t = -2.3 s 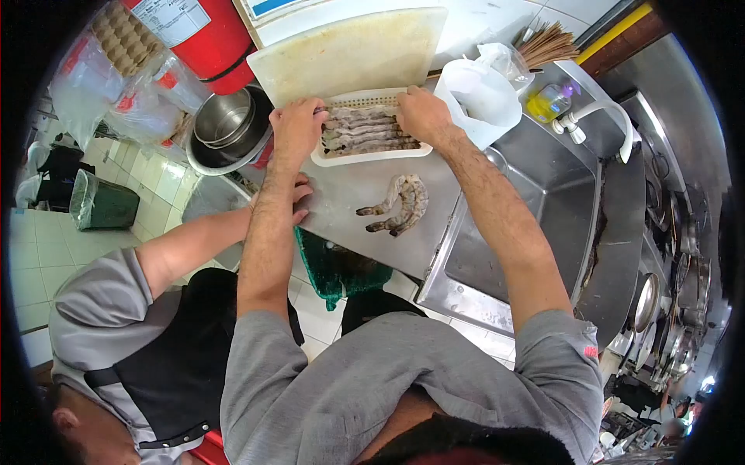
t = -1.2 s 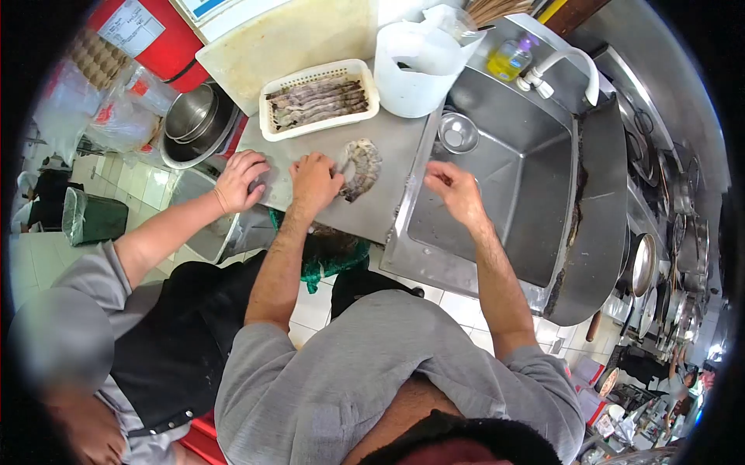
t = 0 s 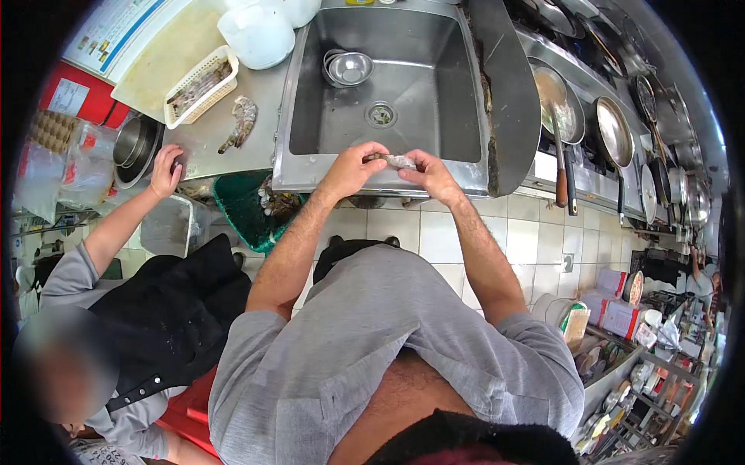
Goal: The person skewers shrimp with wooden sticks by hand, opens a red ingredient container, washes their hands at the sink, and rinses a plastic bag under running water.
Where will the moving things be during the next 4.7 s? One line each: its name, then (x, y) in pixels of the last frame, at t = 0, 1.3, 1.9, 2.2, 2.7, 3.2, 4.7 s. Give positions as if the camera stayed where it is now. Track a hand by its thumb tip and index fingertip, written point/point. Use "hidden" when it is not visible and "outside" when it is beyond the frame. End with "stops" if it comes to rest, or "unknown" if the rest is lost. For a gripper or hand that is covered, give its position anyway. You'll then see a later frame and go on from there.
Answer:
left hand: (383, 164)/(385, 155) (376, 172)/(378, 163) (387, 172)/(389, 166) stops

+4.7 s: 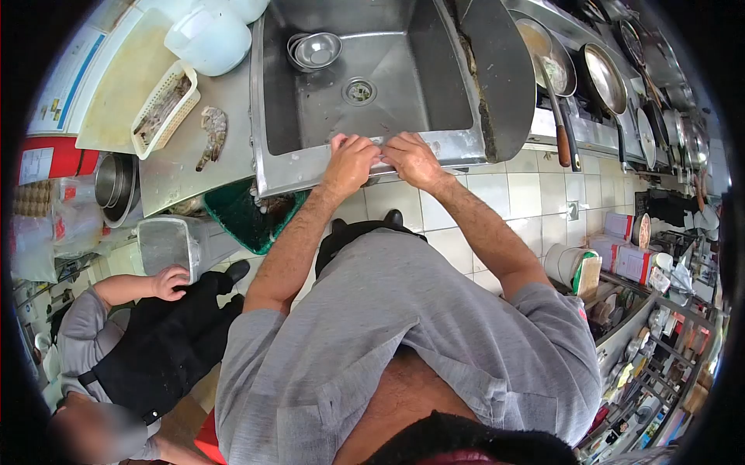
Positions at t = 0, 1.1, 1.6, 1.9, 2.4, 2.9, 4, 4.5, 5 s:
raw shrimp with dark tail: (377, 155) (394, 151) (396, 153) (386, 155) (382, 154) (382, 154) (384, 153) (389, 153) (394, 153)
left hand: (376, 162)/(376, 154) (393, 160)/(393, 148) (393, 159)/(393, 147) (383, 160)/(384, 152) (380, 162)/(381, 157) (380, 163)/(382, 157) (369, 160)/(367, 151) (402, 157)/(404, 146) (405, 157)/(407, 147)
right hand: (387, 162)/(389, 157) (405, 159)/(404, 147) (407, 161)/(405, 143) (393, 160)/(393, 151) (393, 164)/(392, 159) (397, 161)/(390, 156) (410, 160)/(406, 141) (411, 158)/(411, 149) (413, 160)/(415, 151)

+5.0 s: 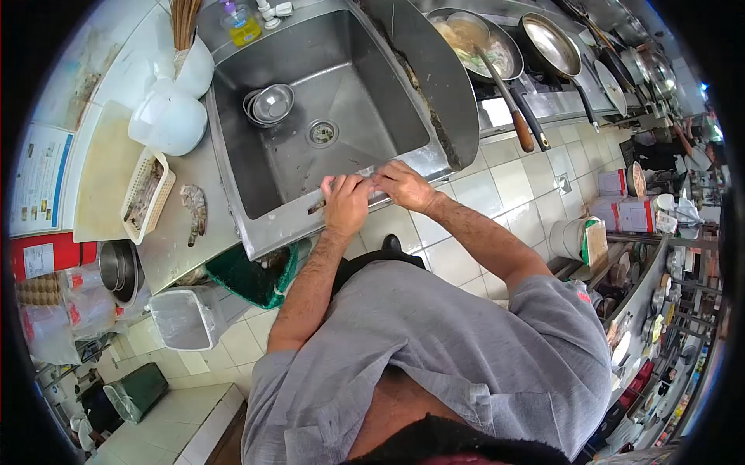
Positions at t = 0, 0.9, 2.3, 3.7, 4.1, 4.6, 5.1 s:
raw shrimp with dark tail: (359, 191) (356, 187) (337, 197) (335, 200) (345, 197) (344, 196) (361, 190)
left hand: (371, 191)/(370, 182) (368, 189)/(372, 179) (333, 205)/(331, 196) (328, 210)/(324, 198) (343, 202)/(342, 195) (344, 199)/(342, 196) (358, 197)/(357, 187)
right hand: (379, 192)/(378, 183) (387, 185)/(376, 177) (350, 203)/(347, 192) (351, 199)/(346, 188) (354, 199)/(353, 191) (353, 198)/(351, 191) (366, 194)/(364, 186)

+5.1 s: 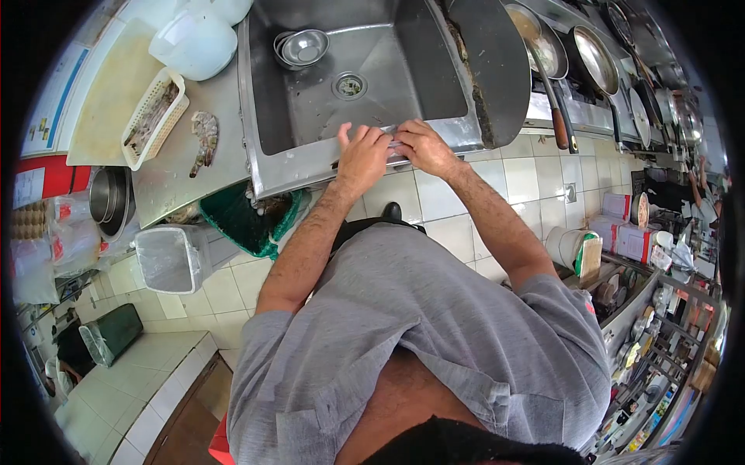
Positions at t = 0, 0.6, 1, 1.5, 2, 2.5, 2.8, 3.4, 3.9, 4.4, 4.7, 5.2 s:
raw shrimp with dark tail: (392, 144) (386, 149) (394, 144) (394, 143) (390, 149) (389, 147) (389, 148) (373, 148) (374, 153) (379, 153) (379, 152) (372, 153)
left hand: (388, 151)/(389, 140) (386, 148)/(388, 145) (383, 154)/(382, 146) (382, 154)/(380, 147) (412, 146)/(410, 140) (413, 145)/(414, 140) (412, 145)/(413, 138) (362, 157)/(359, 150) (353, 162)/(352, 154) (351, 162)/(352, 158) (351, 163)/(350, 156) (346, 162)/(344, 155)
right hand: (397, 150)/(396, 141) (397, 147)/(398, 142) (411, 149)/(408, 136) (419, 148)/(415, 134) (424, 146)/(420, 140) (426, 148)/(420, 137) (424, 145)/(420, 137) (396, 158)/(390, 143) (361, 161)/(359, 154) (359, 164)/(360, 159) (360, 164)/(360, 159) (412, 152)/(405, 136)

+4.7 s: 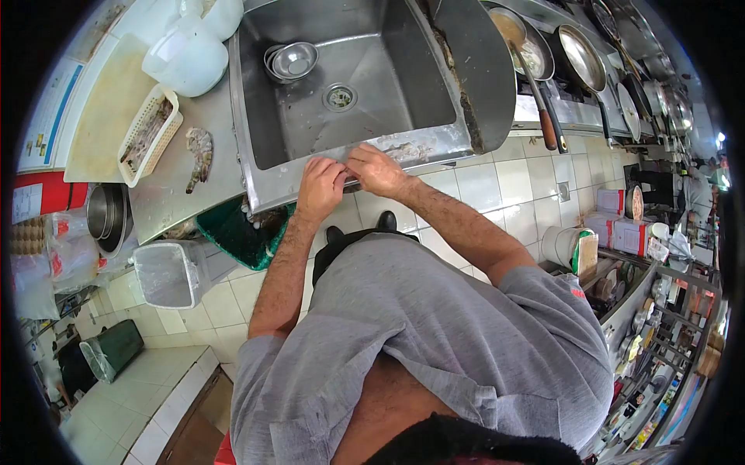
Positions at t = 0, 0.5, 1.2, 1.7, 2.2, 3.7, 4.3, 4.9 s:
raw shrimp with dark tail: (370, 163) (364, 164) (381, 160) (376, 159) (381, 157) (141, 145) (135, 133) (136, 132)
left hand: (343, 175)/(342, 168) (338, 174)/(336, 167) (401, 161)/(401, 148) (399, 158)/(399, 155) (402, 157)/(404, 150) (131, 159)/(128, 157) (131, 154)/(127, 151) (206, 168)/(192, 161)
right hand: (353, 176)/(352, 170) (403, 161)/(396, 146) (413, 154)/(408, 148) (409, 155)/(405, 150) (414, 157)/(408, 152) (175, 113)/(175, 107) (153, 108)/(153, 106) (219, 119)/(219, 106)

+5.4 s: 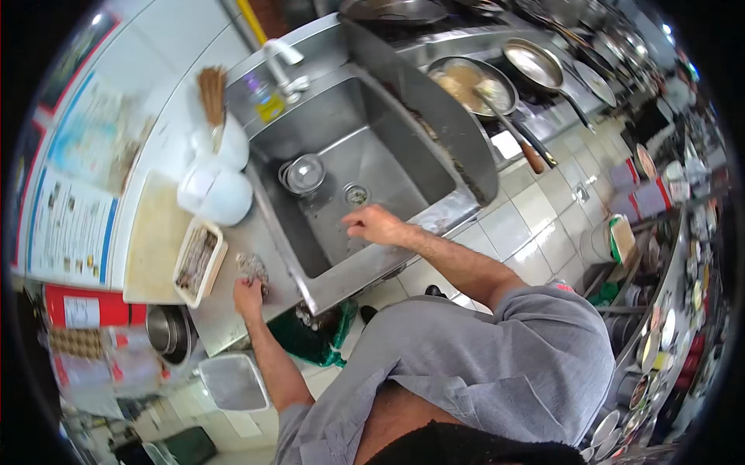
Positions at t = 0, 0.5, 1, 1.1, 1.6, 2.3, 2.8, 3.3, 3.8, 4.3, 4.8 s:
raw shrimp with dark tail: (250, 274) (235, 281) (366, 230) (379, 230) (392, 246) (384, 252) (385, 251) (396, 245) stops
left hand: (256, 278)/(249, 282) (231, 276)/(227, 283) (356, 225)/(354, 221) (371, 236)/(368, 230) (387, 256)/(383, 249) (383, 254)/(381, 250) (384, 256)/(382, 250) (392, 254)/(386, 243) (398, 249)/(395, 242) stops
right hand: (350, 231)/(345, 219) (394, 212)/(389, 203) (380, 243)/(364, 222) (391, 245)/(380, 230) (406, 249)/(401, 239) (390, 252)/(389, 249) (394, 256)/(391, 253) (407, 250)/(399, 232) (406, 249)/(400, 238) stops

